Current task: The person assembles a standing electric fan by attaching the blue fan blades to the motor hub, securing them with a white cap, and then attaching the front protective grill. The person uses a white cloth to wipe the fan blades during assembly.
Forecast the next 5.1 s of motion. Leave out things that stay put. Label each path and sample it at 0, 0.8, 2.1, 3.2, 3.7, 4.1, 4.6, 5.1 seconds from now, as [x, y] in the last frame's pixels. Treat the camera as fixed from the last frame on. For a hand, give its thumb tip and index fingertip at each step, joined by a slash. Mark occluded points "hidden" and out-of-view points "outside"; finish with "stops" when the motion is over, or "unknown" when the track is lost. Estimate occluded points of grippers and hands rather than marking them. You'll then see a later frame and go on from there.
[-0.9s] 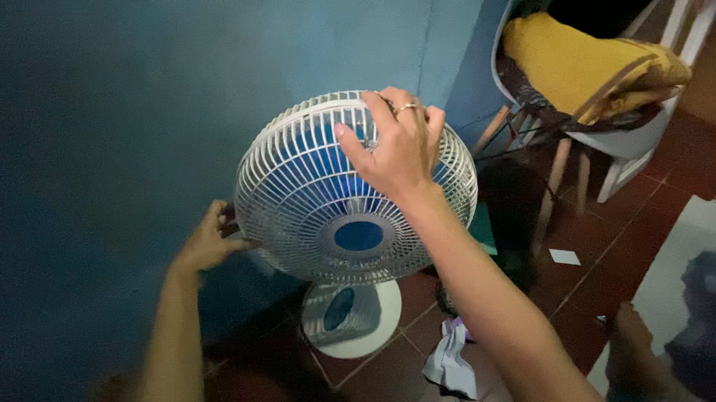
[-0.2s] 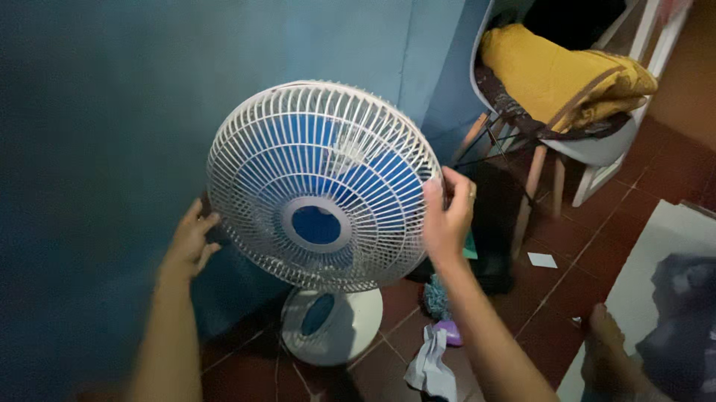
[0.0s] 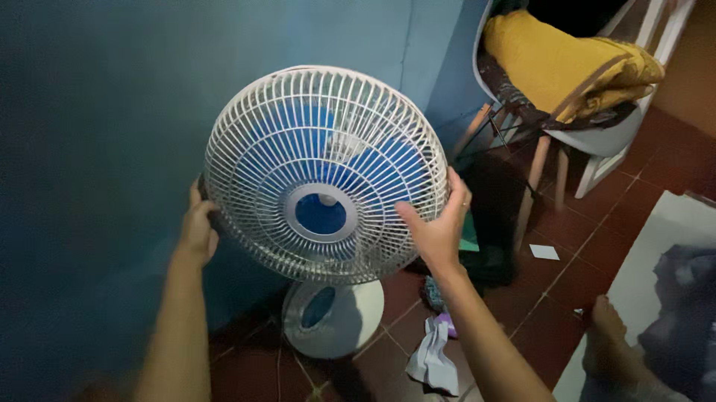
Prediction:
white standing fan with blue blades and wire grill: [324, 190] [355, 187] [351, 179] [344, 178] [345, 178] [340, 182] stops
left hand: [219, 202]/[211, 168] [271, 217]/[241, 190] [345, 204]/[320, 165] [357, 186]/[342, 188] [370, 190]/[345, 196] [440, 182]/[436, 167] [425, 163]/[424, 159] [416, 170]/[417, 164]
right hand: [402, 202]/[454, 170] [444, 185]/[460, 153] [466, 186]/[478, 173] [437, 201]/[459, 196] [443, 151]/[448, 136] [449, 158]/[445, 142] [442, 155]/[443, 140] [438, 152]/[439, 147]

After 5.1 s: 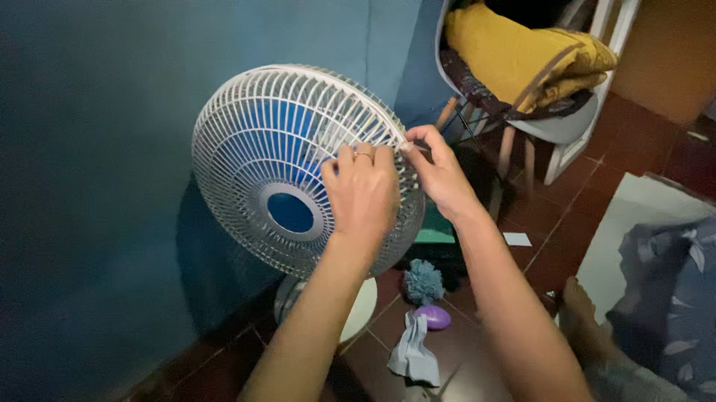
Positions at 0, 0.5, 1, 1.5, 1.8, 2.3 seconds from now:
left hand: [382, 165]/[383, 159] [390, 159]/[390, 149] [394, 164]/[395, 163] [358, 204]/[351, 171] [340, 213]/[328, 179] [320, 238]/[305, 211]
right hand: [403, 148]/[405, 142] [406, 147]/[409, 141] [410, 143]/[407, 143] [421, 143]/[414, 138] [425, 153]/[422, 131] [402, 196]/[431, 159]

